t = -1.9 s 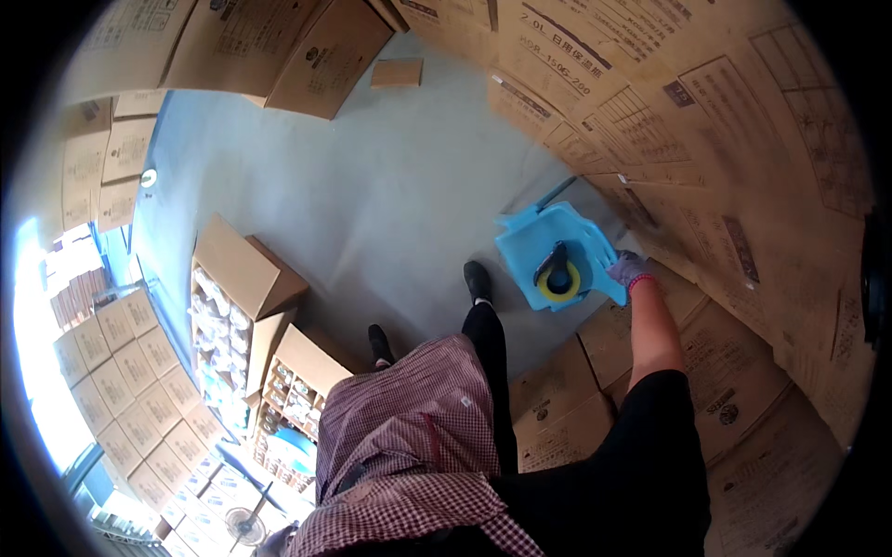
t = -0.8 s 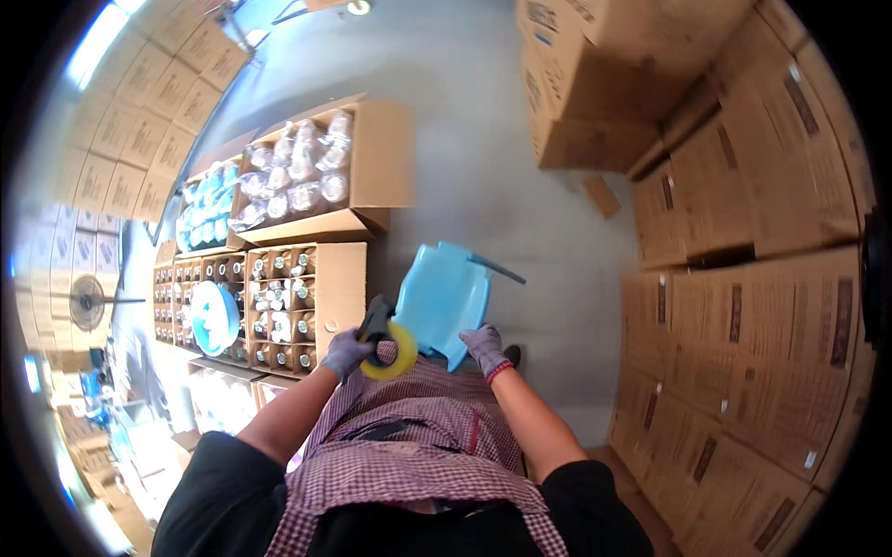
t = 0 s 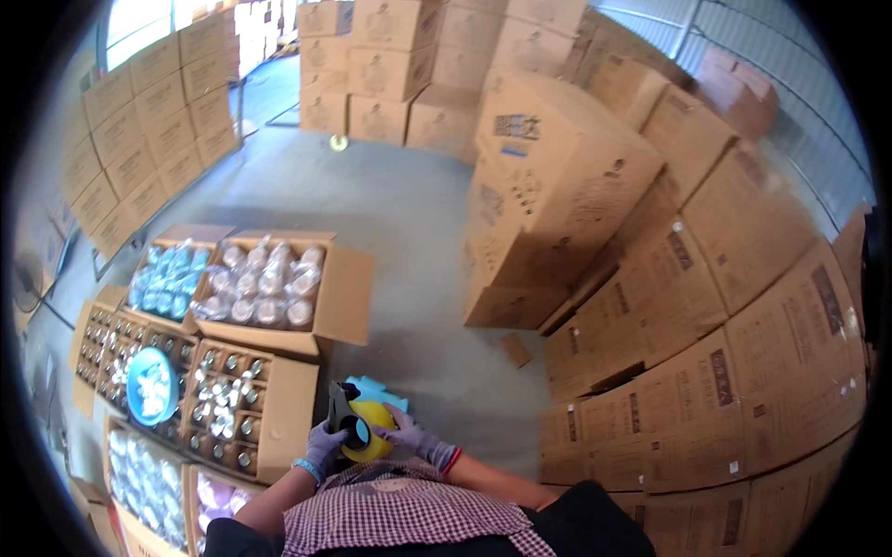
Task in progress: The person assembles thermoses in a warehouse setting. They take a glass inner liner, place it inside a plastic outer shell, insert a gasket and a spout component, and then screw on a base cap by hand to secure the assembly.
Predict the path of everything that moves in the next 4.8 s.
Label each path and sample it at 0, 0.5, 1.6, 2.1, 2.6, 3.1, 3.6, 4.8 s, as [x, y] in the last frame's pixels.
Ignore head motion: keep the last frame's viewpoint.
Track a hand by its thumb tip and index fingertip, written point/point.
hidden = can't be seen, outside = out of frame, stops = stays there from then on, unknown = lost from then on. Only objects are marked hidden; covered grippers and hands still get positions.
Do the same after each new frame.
yellow tape roll with black dispenser: [362, 427] [422, 436] [334, 359] [304, 317] [287, 303] [288, 302] [253, 315] [157, 376]
left hand: [348, 433]/[344, 427] [408, 444]/[405, 442] [206, 470]/[204, 470] [252, 425]/[256, 435] [344, 418]/[348, 420] [344, 428]/[348, 429] [274, 446]/[271, 446] [341, 500]/[342, 502]
right hand: [371, 427]/[375, 405] [451, 434]/[432, 434] [313, 342]/[316, 343] [294, 324]/[279, 308] [290, 324]/[281, 314] [294, 321]/[287, 307] [263, 327]/[255, 312] [223, 415]/[207, 414]

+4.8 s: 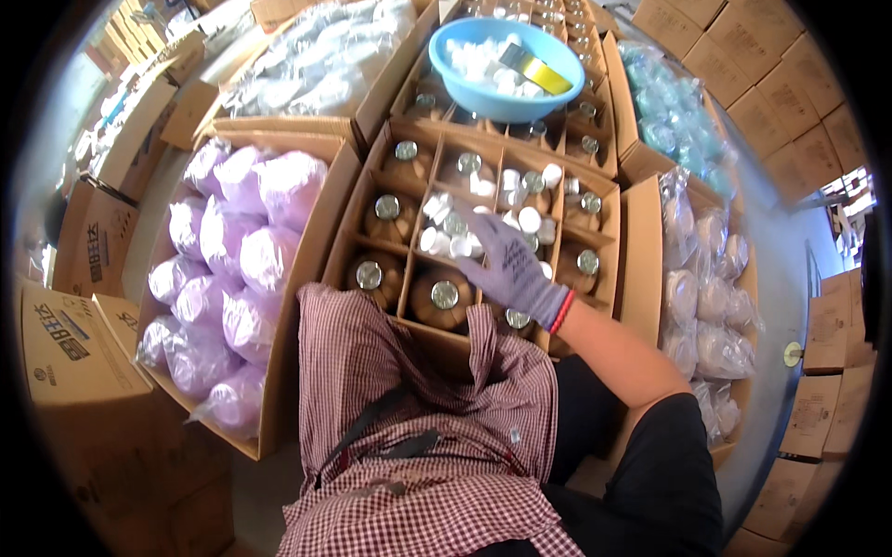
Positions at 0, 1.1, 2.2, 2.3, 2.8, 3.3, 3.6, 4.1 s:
left hand: [295, 465]/[292, 463] [287, 550]/[285, 551] [265, 404]/[283, 400] [285, 406]/[310, 408] [305, 345]/[297, 308] [301, 466]/[296, 462] [284, 431]/[281, 416] [437, 259]/[422, 231]
right hand: [466, 254]/[465, 206] [518, 287]/[518, 254] [640, 302]/[659, 281] [648, 368]/[662, 355] [561, 430]/[585, 405] [558, 501]/[550, 491] [578, 479]/[584, 463] [509, 267]/[531, 258]

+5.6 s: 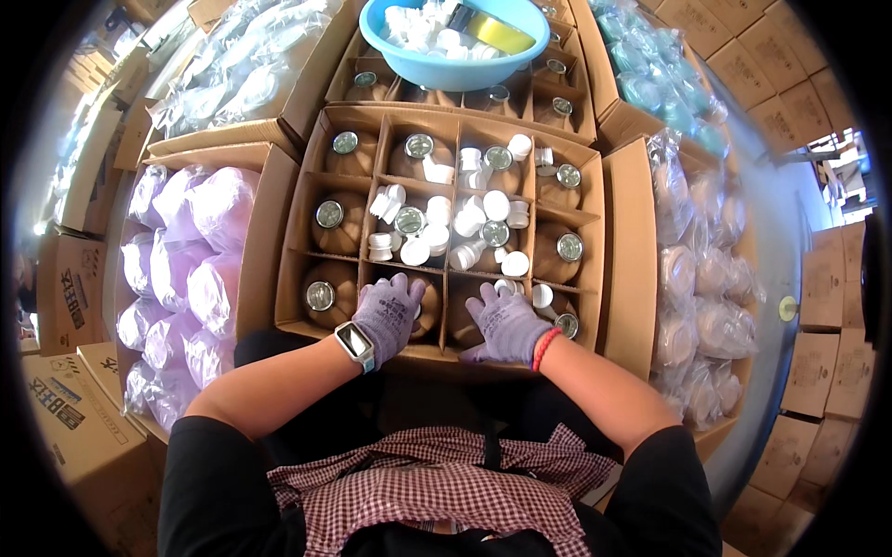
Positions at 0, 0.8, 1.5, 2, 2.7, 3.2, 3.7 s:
white plastic cap: hidden [388, 215] [334, 216] [335, 214] [331, 213] stops
white plastic cap: hidden hidden [466, 220] [487, 231] [494, 229] stops
left hand: [413, 326]/[410, 294] [384, 223]/[398, 197] [342, 233]/[337, 196] [328, 238]/[335, 198] [342, 221]/[339, 196] [384, 248]/[378, 218] [324, 310]/[330, 282]
right hand: [466, 355]/[481, 307] [563, 254]/[581, 233] [462, 235]/[457, 208] [473, 233]/[496, 215] [445, 242]/[441, 213] [430, 252]/[435, 217] [384, 229]/[394, 203]

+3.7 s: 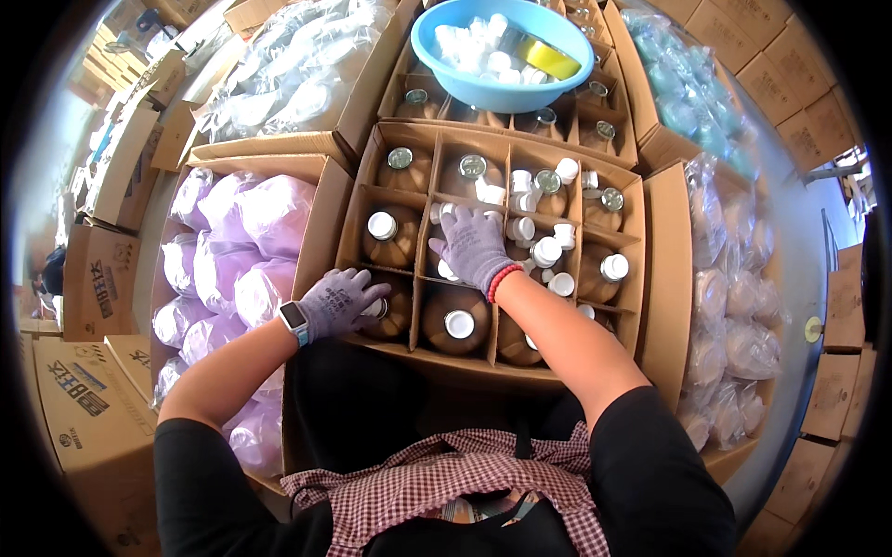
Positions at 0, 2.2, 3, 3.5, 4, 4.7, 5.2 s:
white plastic cap: hidden hidden hidden [483, 106] [476, 89] hidden hidden
white plastic cap: hidden hidden hidden hidden [505, 97] [505, 97] [491, 83]
left hand: [375, 322]/[382, 295] [411, 171]/[414, 150] [494, 203]/[495, 176] [487, 96]/[459, 81] [476, 98]/[460, 73] [495, 109]/[487, 85] [498, 88]/[497, 64]
right hand: [438, 246]/[448, 222] [530, 189]/[542, 171] [565, 178]/[562, 165] [608, 200]/[621, 180] [597, 206]/[617, 185] [514, 215]/[521, 195] [515, 121]/[528, 111]

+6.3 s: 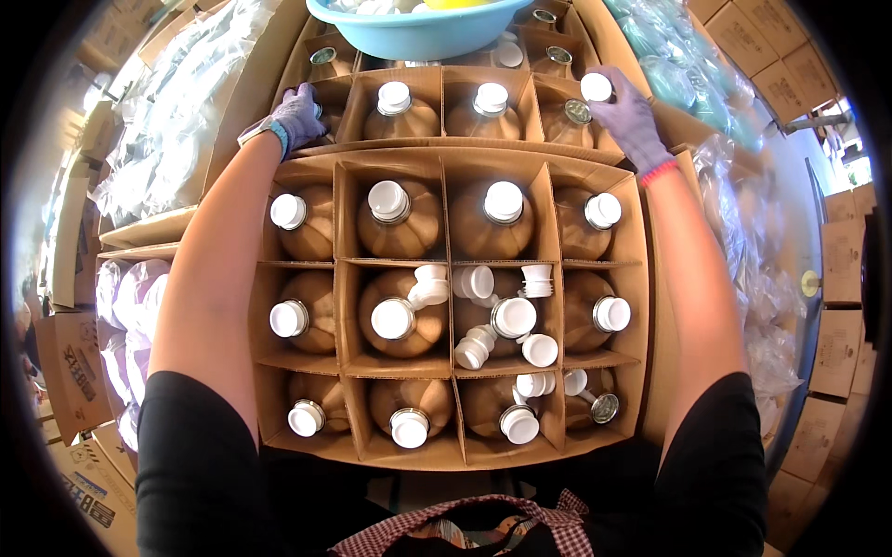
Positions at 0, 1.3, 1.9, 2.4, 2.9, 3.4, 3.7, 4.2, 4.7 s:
white plastic cap: [596, 88] [576, 104] stops
white plastic cap: [537, 280] [534, 280] [590, 399] hidden hidden hidden hidden hidden hidden
bunch of white plastic caps: hidden hidden [471, 332] [475, 343] [471, 346] [448, 356] [441, 373] [345, 172] [339, 109]
left hand: [324, 125]/[308, 92] [428, 290]/[429, 255] [475, 302]/[483, 262] [468, 292]/[473, 271] [476, 347]/[453, 322] [468, 362]/[472, 343] [470, 381]/[475, 346] [338, 122]/[353, 133] [295, 195]/[323, 198]
right hand: [588, 98]/[593, 63] [535, 278]/[531, 267] [572, 415]/[592, 371] [555, 378]/[579, 342] [536, 369]/[564, 340] [546, 371]/[560, 358] [555, 407]/[548, 382] [555, 421]/[558, 403] [564, 428]/[560, 410]

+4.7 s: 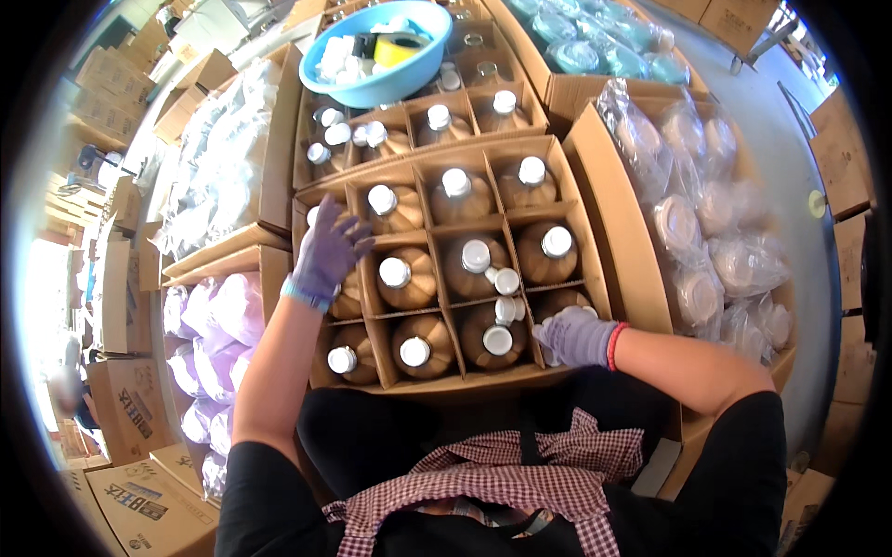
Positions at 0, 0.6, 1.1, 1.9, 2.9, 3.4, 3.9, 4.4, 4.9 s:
left hand: [324, 199]/[343, 206] [337, 276]/[360, 264] [339, 271]/[357, 261] [344, 267]/[363, 260] [290, 307]/[304, 287] [243, 414]/[247, 390] [292, 446]/[278, 425] [314, 434]/[297, 412] [313, 456]/[290, 436]
right hand: [555, 352]/[548, 338] [562, 360]/[563, 337] [482, 156]/[490, 141] [483, 166]/[500, 151] [483, 230]/[483, 193] [635, 418]/[646, 399] [656, 380]/[671, 356] [644, 437]/[653, 421] [625, 452]/[635, 439]

